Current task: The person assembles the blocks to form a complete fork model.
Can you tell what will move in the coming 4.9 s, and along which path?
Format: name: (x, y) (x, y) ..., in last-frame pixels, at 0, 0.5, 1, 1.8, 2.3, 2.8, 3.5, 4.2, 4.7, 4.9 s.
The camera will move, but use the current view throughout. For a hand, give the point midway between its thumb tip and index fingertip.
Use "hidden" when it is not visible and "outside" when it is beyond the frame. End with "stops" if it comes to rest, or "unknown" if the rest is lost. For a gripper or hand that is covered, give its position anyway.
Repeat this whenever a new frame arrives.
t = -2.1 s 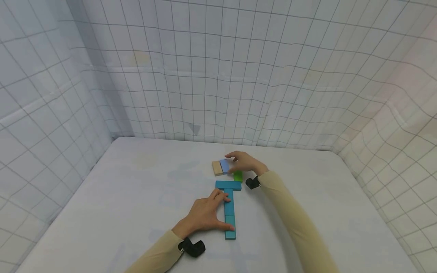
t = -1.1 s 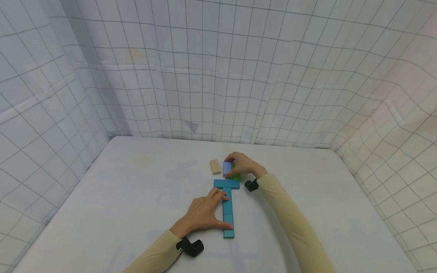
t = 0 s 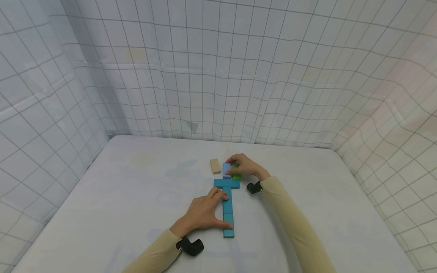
right hand: (219, 169) (219, 169) (219, 170) (220, 171) (220, 170) (220, 170) (222, 174) (221, 182) stops

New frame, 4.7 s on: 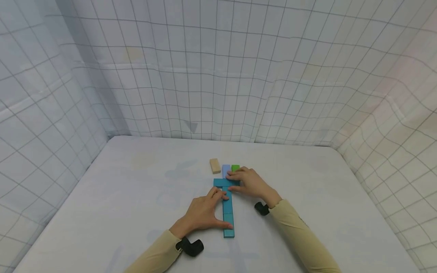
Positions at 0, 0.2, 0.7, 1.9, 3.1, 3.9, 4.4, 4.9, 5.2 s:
left hand: (224, 212) (224, 212) (224, 212) (225, 212) (210, 174) (207, 166) (206, 168) stops

